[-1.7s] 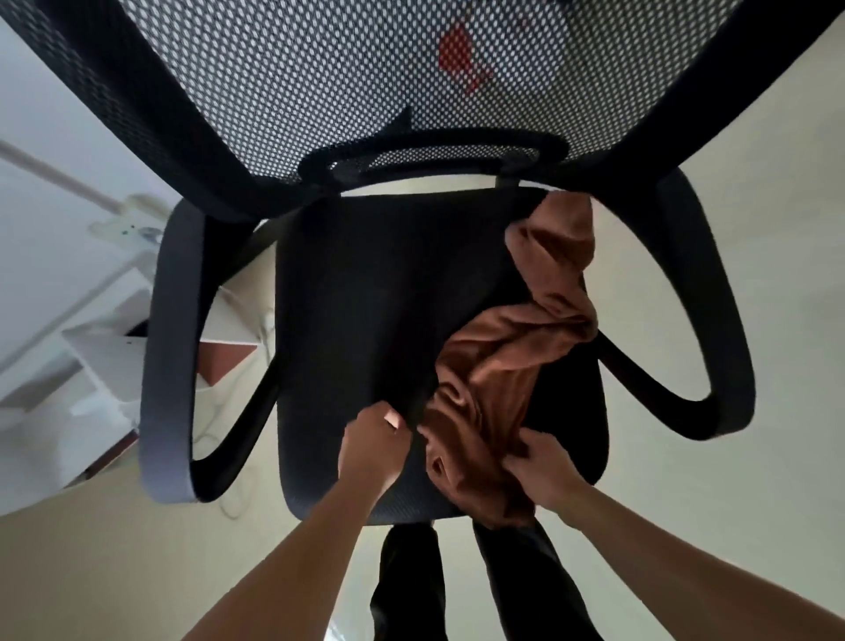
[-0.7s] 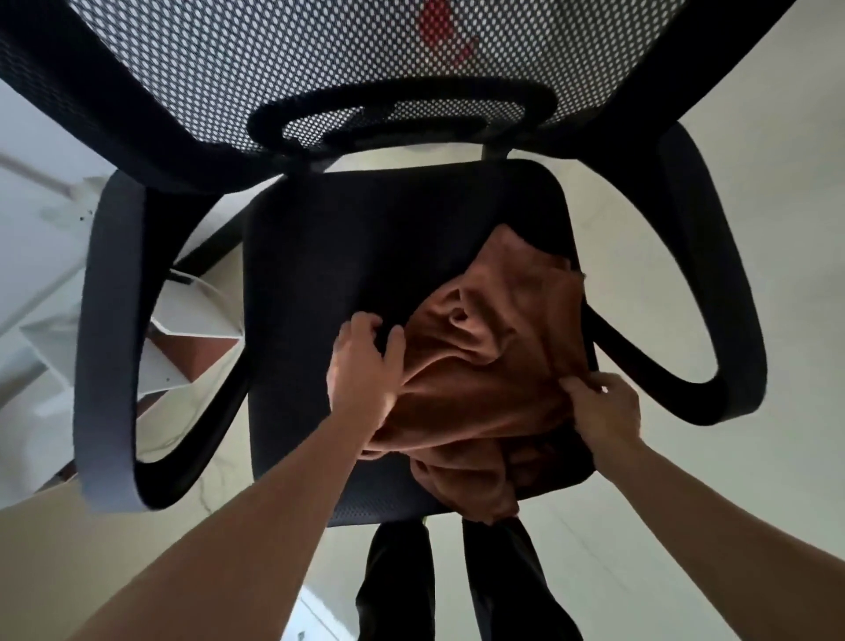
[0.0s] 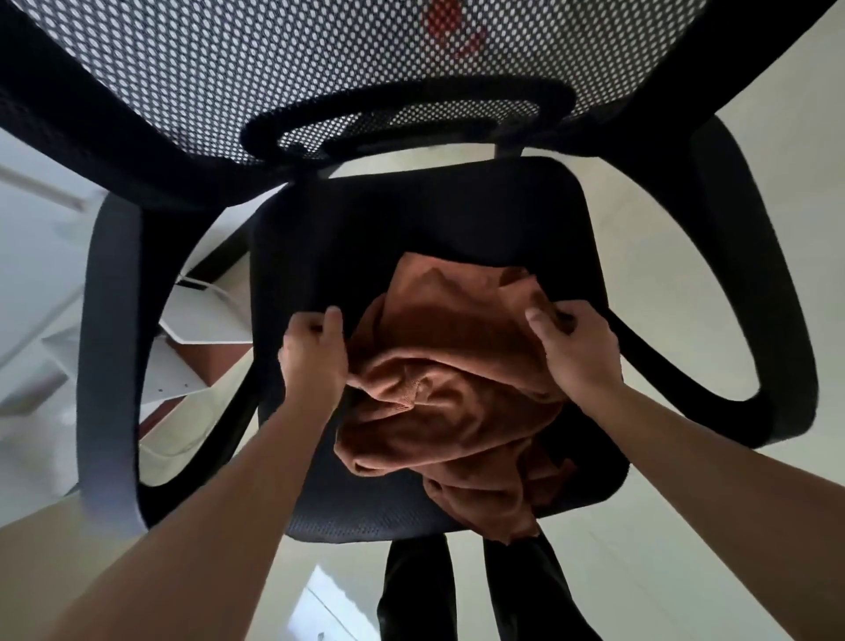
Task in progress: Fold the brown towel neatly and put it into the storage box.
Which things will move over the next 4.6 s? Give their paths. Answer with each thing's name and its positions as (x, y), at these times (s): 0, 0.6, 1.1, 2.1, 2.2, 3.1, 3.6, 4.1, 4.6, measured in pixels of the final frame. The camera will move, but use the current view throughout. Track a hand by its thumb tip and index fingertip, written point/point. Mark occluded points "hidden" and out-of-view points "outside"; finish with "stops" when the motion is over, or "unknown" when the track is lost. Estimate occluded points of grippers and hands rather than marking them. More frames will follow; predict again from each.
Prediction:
brown towel: (456, 390) (440, 335) (435, 334) (437, 330) (433, 332) (442, 330) (436, 338) (435, 343) (441, 357)
left hand: (334, 305)/(331, 320) (269, 224)/(265, 241) (336, 289)/(327, 306) (305, 227)/(295, 242) (318, 283)/(312, 309) (388, 348)/(386, 345) (377, 433)/(378, 425) (331, 438)/(320, 417) (306, 469)/(305, 482)
right hand: (534, 308)/(553, 305) (581, 201)/(577, 213) (496, 318)/(507, 347) (545, 211)/(571, 210) (552, 251)/(578, 261) (557, 354)/(572, 382) (548, 401)/(543, 409) (546, 376)/(560, 394) (574, 417)/(576, 432)

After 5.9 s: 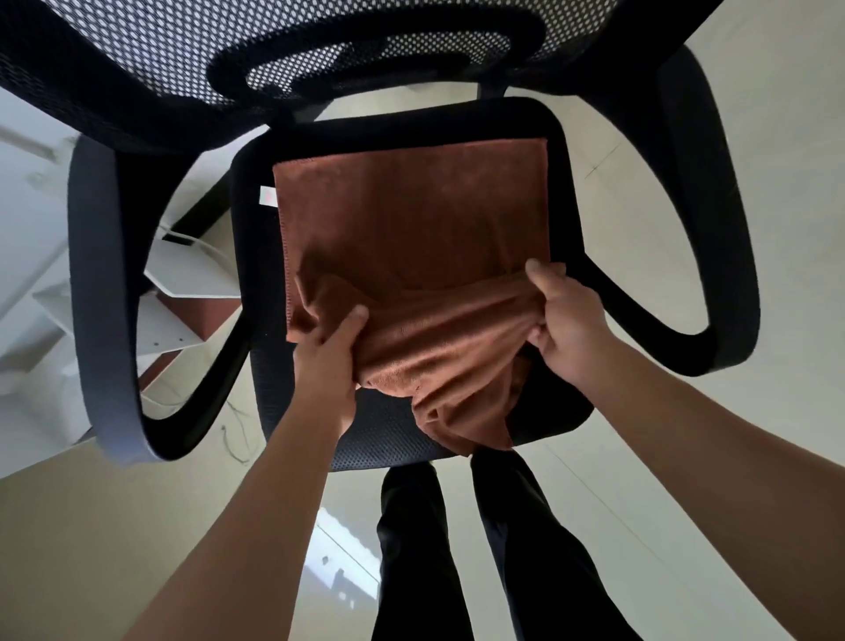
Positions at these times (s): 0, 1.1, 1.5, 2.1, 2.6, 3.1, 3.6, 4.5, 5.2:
brown towel: (420, 280) (422, 273) (430, 288) (430, 395) (437, 542) (439, 554) (426, 375) (433, 354) (423, 320)
left hand: (368, 308)/(361, 308) (394, 326)/(373, 308) (433, 417)/(420, 407) (393, 525)/(383, 491) outside outside (336, 568)/(332, 557) (307, 433)/(291, 446) (356, 471)/(339, 452)
right hand: (527, 260)/(525, 271) (515, 358)/(512, 372) (528, 405)/(538, 405) (542, 488)/(540, 484) outside outside (545, 525)/(542, 517) (555, 376)/(599, 414) (531, 448)/(535, 420)

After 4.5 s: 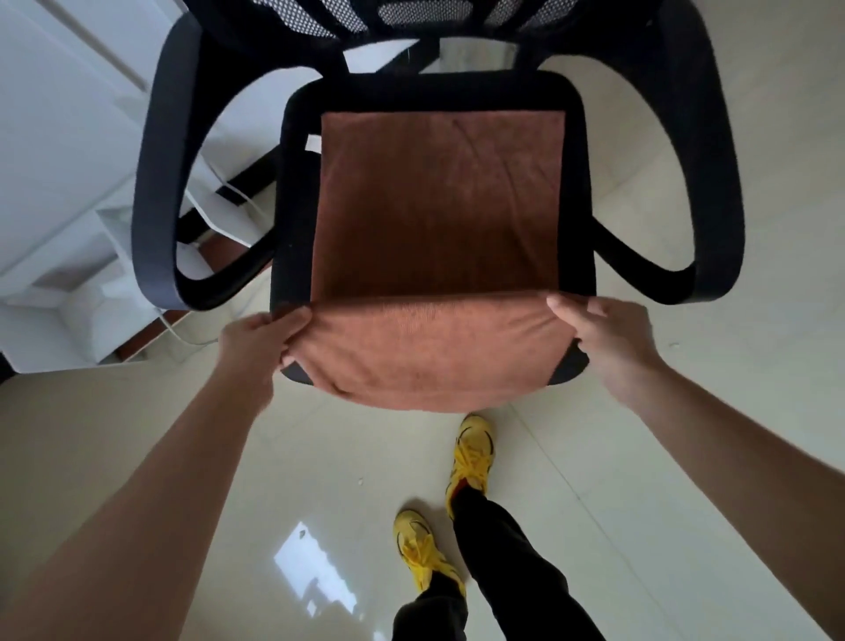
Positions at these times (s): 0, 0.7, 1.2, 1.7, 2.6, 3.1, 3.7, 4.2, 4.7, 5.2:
brown towel: (436, 262) (433, 259) (431, 342) (419, 439) (437, 272) (437, 257) (436, 251) (428, 239) (431, 249) (432, 260)
left hand: (311, 317)/(295, 323) (349, 394)/(336, 377) (325, 515)/(315, 533) (292, 626)/outside (286, 250)/(287, 246) (301, 159)/(302, 158) (327, 143)/(315, 146) (339, 249)/(321, 260) (307, 282)/(308, 299) (328, 350)/(320, 353)
right hand: (547, 293)/(585, 332) (521, 397)/(529, 374) (542, 510)/(544, 533) outside (580, 306)/(564, 260) (558, 157)/(553, 168) (545, 126)/(555, 144) (529, 234)/(538, 257) (557, 278)/(559, 297) (562, 322)/(564, 341)

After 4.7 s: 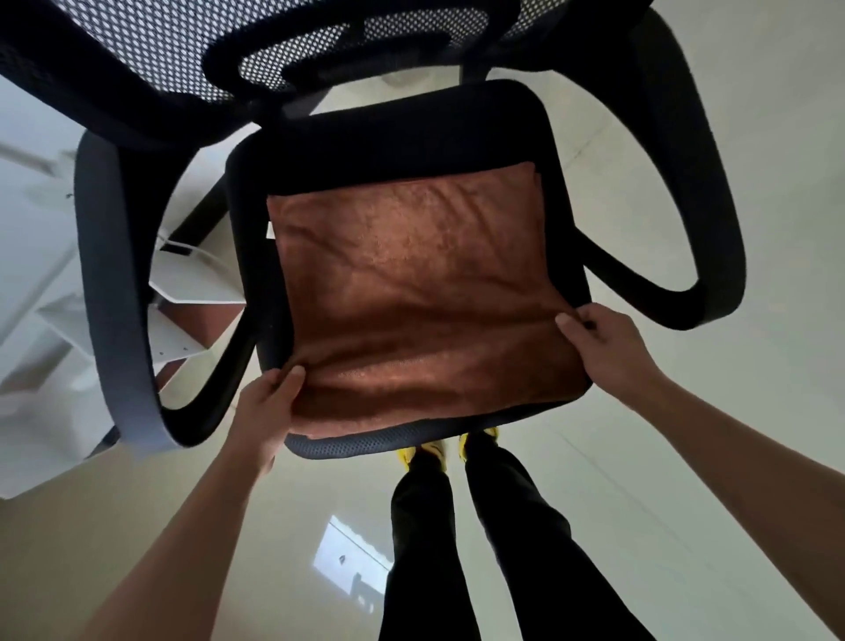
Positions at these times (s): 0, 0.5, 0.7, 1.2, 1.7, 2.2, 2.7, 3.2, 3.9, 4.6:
brown towel: (422, 304) (426, 315) (424, 319) (421, 310) (436, 343) (419, 313) (419, 301) (426, 277) stops
left hand: (301, 369)/(306, 384) (341, 432)/(334, 439) (333, 437)/(330, 435) (345, 457)/(332, 451) (319, 502)/(319, 512) (389, 429)/(375, 433) (375, 447)/(367, 446) (295, 248)/(291, 241) (356, 291)/(338, 274) (330, 374)/(329, 377)
right hand: (558, 314)/(562, 330) (571, 357)/(577, 377) (568, 383)/(572, 402) (544, 418)/(563, 400) (589, 441)/(600, 439) (543, 311)/(552, 304) (550, 272)/(546, 271) (561, 195)/(544, 204) (496, 194)/(484, 192) (567, 307)/(565, 315)

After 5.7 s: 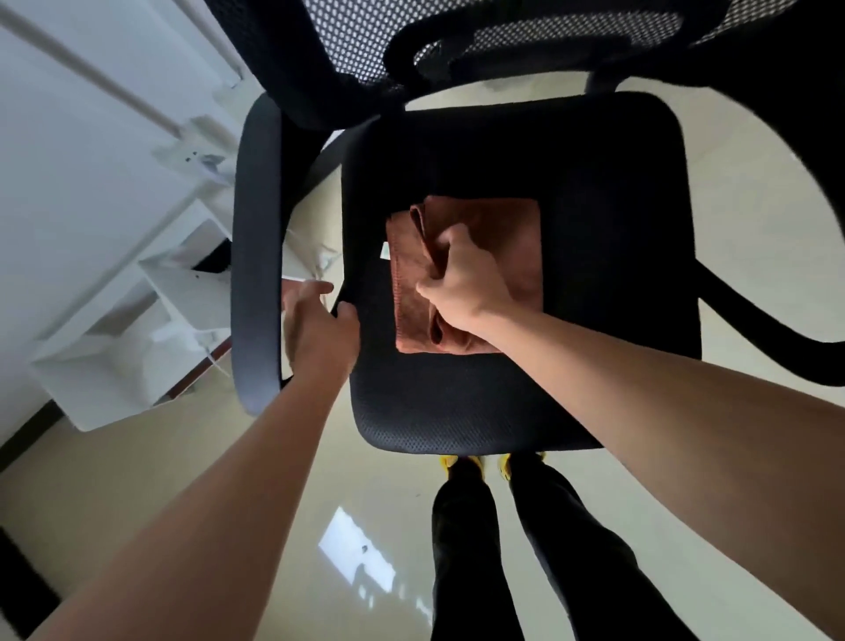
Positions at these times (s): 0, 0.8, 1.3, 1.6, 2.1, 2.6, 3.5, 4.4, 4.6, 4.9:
brown towel: (465, 275) (456, 284) (455, 282) (480, 290) (522, 289) (489, 304) (485, 309) outside outside outside
left hand: (338, 299)/(327, 286) (447, 335)/(439, 247) (443, 336)/(427, 259) (428, 359)/(416, 301) (492, 263)/(496, 256) (481, 244)/(481, 234) (465, 280)/(502, 225) outside outside unknown
right hand: (420, 278)/(436, 245) (501, 181)/(494, 183) (512, 295)/(528, 295) (526, 313)/(536, 306) (561, 325)/(591, 289) (523, 401)/(521, 352) (508, 354)/(525, 335) outside outside unknown

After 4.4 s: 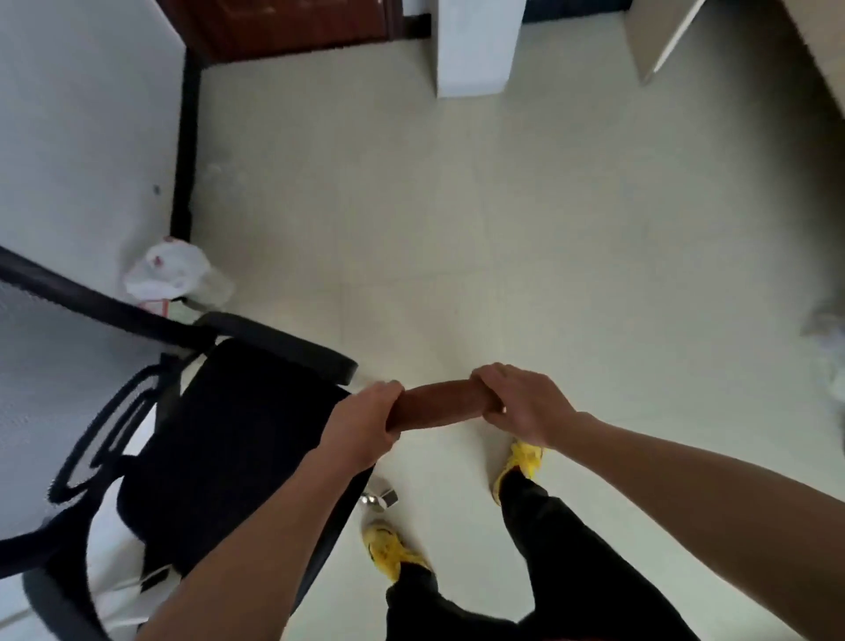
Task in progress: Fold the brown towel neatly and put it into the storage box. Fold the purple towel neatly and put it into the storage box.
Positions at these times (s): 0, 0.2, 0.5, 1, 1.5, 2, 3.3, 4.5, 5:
brown towel: (442, 403) (550, 305) (676, 110) outside outside outside outside outside hidden
left hand: (399, 423)/(402, 399) (483, 325)/(486, 303) (584, 146)/(584, 125) outside outside outside outside outside outside
right hand: (486, 411)/(473, 379) (582, 323)/(573, 293) (690, 155)/(683, 124) outside outside outside outside outside outside

